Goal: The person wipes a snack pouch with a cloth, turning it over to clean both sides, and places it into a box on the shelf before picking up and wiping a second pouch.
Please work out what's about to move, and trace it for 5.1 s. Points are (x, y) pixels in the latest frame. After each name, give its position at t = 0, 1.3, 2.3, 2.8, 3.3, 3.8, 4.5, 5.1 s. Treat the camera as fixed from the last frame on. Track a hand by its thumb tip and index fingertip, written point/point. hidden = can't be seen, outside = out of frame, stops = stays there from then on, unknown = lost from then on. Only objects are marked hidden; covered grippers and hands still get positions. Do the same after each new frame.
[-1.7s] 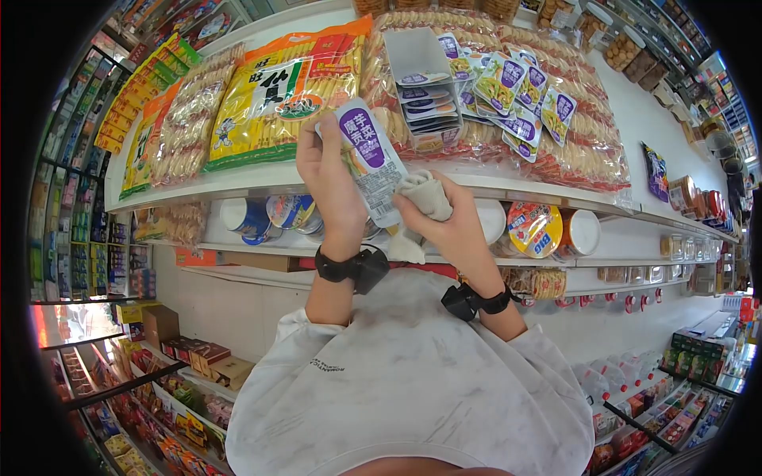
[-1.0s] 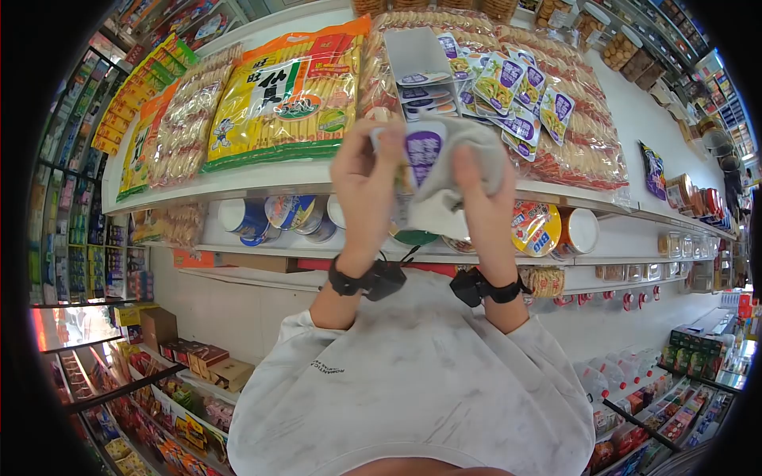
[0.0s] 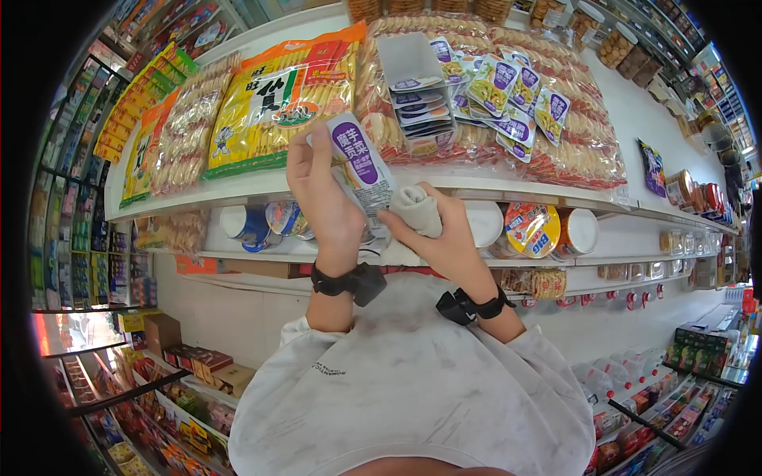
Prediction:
white and purple snack pouch: (361, 169) hidden (394, 160) (435, 143) (491, 176) (469, 151) (422, 150) (421, 173)
light grey cloth: (416, 211) (453, 160) (433, 190) (491, 170) (524, 175) (532, 166) (455, 185) (480, 187)
left hand: (316, 130)/(323, 125) (416, 174)/(446, 144) (381, 158)/(387, 149) (405, 171)/(400, 159) (457, 206)/(457, 194) (438, 184)/(434, 169) (433, 202)/(448, 167) (409, 171)/(416, 138)
right hand: (385, 222)/(398, 207) (428, 166)/(448, 118) (403, 198)/(404, 179) (528, 175)/(499, 139) (507, 165)/(510, 157) (565, 165)/(554, 146) (432, 198)/(441, 140) (471, 190)/(480, 153)

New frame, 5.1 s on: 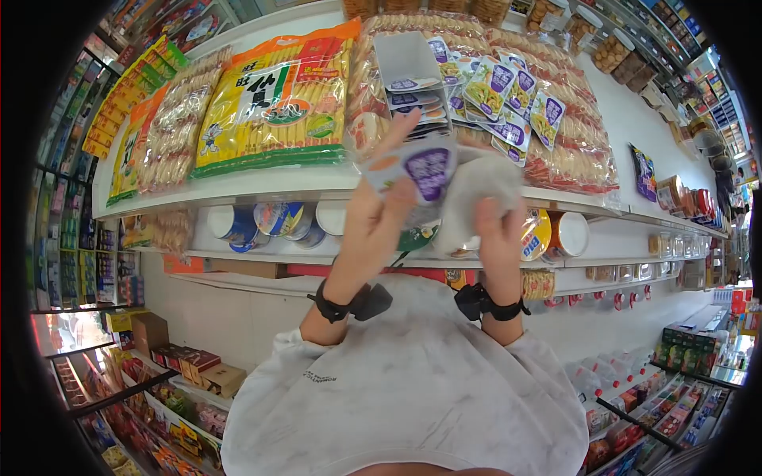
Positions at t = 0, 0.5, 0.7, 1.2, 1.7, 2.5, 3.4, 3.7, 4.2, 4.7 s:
white and purple snack pouch: (419, 178) (383, 149) (396, 144) (475, 196) (461, 157) (418, 180) (399, 158) (408, 160) (471, 196) (471, 207)
light grey cloth: (479, 194) (432, 215) (464, 196) (527, 183) (493, 183) (474, 202) (461, 218) (491, 185) (514, 193) (538, 187)
left hand: (408, 177)/(415, 142) (376, 151)/(389, 148) (413, 163)/(408, 144) (456, 230)/(447, 215) (419, 180)/(403, 137) (408, 182)/(412, 174) (366, 156)/(397, 150) (394, 171)/(400, 165) (450, 216)/(443, 215) (441, 212)/(440, 208)
right hand: (470, 197)/(479, 159) (404, 216)/(412, 204) (451, 187)/(459, 175) (508, 165)/(510, 161) (460, 173)/(478, 161) (438, 196)/(445, 182) (432, 215)/(436, 201) (494, 174)/(497, 152) (511, 169)/(512, 167) (530, 167)/(523, 158)

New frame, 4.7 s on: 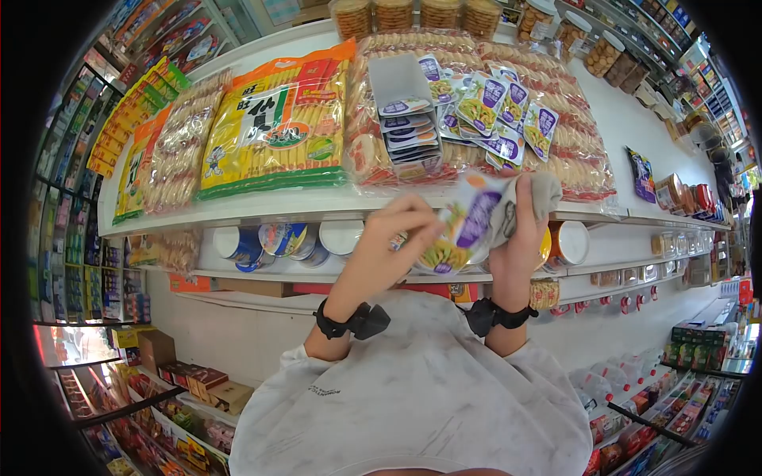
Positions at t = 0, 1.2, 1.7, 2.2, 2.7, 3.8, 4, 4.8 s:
white and purple snack pouch: (466, 224) (426, 189) (458, 195) (467, 222) (436, 225) (450, 195) (377, 211) (374, 222)
light grey cloth: (530, 200) (470, 210) (504, 198) (531, 200) (495, 210) (482, 226) (436, 254) (443, 228)
left hand: (436, 230)/(436, 226) (434, 206)/(423, 187) (446, 224)/(442, 194) (444, 244)/(446, 220) (429, 236)/(441, 211) (440, 233)/(420, 179) (434, 256)/(405, 188) (342, 191)/(395, 187)
right hand: (521, 181)/(514, 173) (445, 207)/(455, 187) (496, 181)/(497, 177) (517, 182)/(517, 173) (468, 201)/(474, 178) (447, 214)/(468, 190) (404, 252)/(394, 209) (415, 236)/(417, 219)

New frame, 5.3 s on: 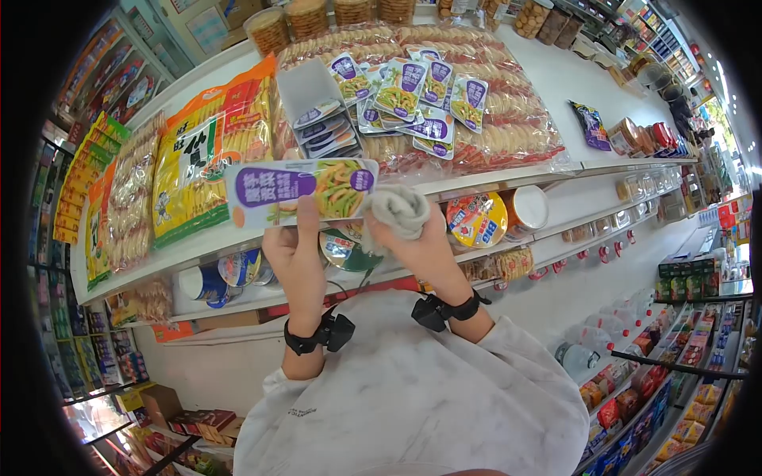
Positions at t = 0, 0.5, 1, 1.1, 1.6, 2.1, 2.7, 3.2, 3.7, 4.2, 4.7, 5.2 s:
white and purple snack pouch: (305, 193) (333, 196) (328, 197) (327, 199) (330, 208) (378, 213) (356, 157) (368, 139) (427, 113) (383, 89) (397, 90) (397, 90)
light grey cloth: (398, 212) (390, 235) (409, 216) (410, 221) (408, 219) (420, 205) (406, 203) (414, 197) (461, 176) (423, 134) (432, 161) (416, 159)
left hand: (301, 201)/(309, 199) (310, 209)/(329, 210) (305, 227)/(322, 207) (303, 232)/(319, 210) (314, 246)/(319, 209) (365, 238)/(361, 248) (344, 208)/(348, 210) (366, 205)/(346, 170) (365, 208)/(353, 178) (374, 213)/(375, 195) (316, 190)/(308, 175) (303, 130)/(298, 116)
right hand: (371, 218)/(381, 189) (356, 250)/(366, 232) (367, 232)/(374, 214) (369, 235)/(376, 218) (368, 234)/(373, 219) (384, 210)/(394, 190) (373, 212)/(382, 189) (381, 195)/(407, 155) (436, 160)/(459, 145) (393, 129)/(417, 110) (431, 148)/(433, 128) (424, 158)/(425, 144)

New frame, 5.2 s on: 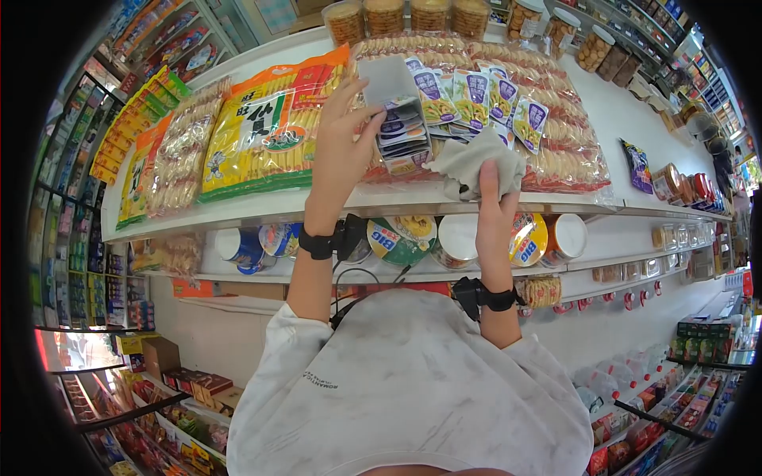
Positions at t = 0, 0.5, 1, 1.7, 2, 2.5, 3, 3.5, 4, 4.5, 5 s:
light grey cloth: (480, 164) (500, 157) (437, 184) (432, 208) (444, 206) (451, 210) (472, 196) (422, 218) (400, 226) (386, 253) (427, 197)
white and purple snack pouch: (399, 105) (387, 125) (406, 207) (388, 204) (413, 209) (428, 188) (433, 201) (394, 197) (357, 184) (360, 190) (360, 205)
left hand: (379, 118)/(377, 103) (358, 123)/(340, 112) (396, 182)/(386, 189) (375, 170)/(373, 179) (409, 179)/(394, 171) (443, 207)/(424, 157) (442, 219)/(439, 194) (365, 185)/(377, 155) (328, 167)/(319, 148) (382, 184)/(327, 141) (324, 174)/(362, 143)
right hand: (488, 164)/(489, 153) (503, 184)/(510, 165) (408, 200)/(419, 170) (409, 219)/(410, 187) (422, 209)/(431, 180) (430, 207)/(437, 157) (472, 180)/(470, 149) (396, 220)/(402, 195) (395, 239)/(388, 209) (389, 256)/(379, 227) (425, 184)/(425, 174)

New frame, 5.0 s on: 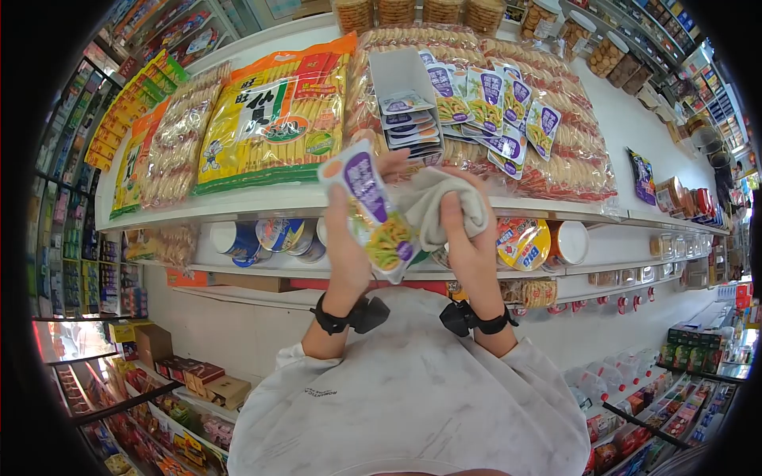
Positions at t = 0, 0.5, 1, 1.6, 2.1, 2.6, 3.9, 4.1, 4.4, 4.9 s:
light grey cloth: (443, 207) (405, 240) (417, 239) (438, 254) (484, 210) (421, 238) (473, 210) (462, 210) (418, 234) (429, 226)
white and purple snack pouch: (370, 212) (366, 204) (361, 195) (364, 200) (439, 224) (400, 208) (435, 216) (429, 205) (392, 187) (401, 173)
left hand: (333, 177)/(374, 143) (327, 174)/(364, 153) (319, 165)/(351, 148) (337, 180)/(358, 172) (423, 223)/(423, 230) (380, 199)/(378, 197) (422, 210)/(416, 199) (406, 197)/(405, 189) (366, 178)/(369, 173) (386, 188)/(355, 150)
right hand: (442, 193)/(441, 181) (376, 248)/(380, 230) (390, 243)/(397, 227) (403, 255)/(414, 236) (480, 201)/(498, 173) (389, 251)/(398, 220) (448, 194)/(458, 187) (434, 205)/(446, 191) (388, 244)/(393, 213) (421, 234)/(426, 208)

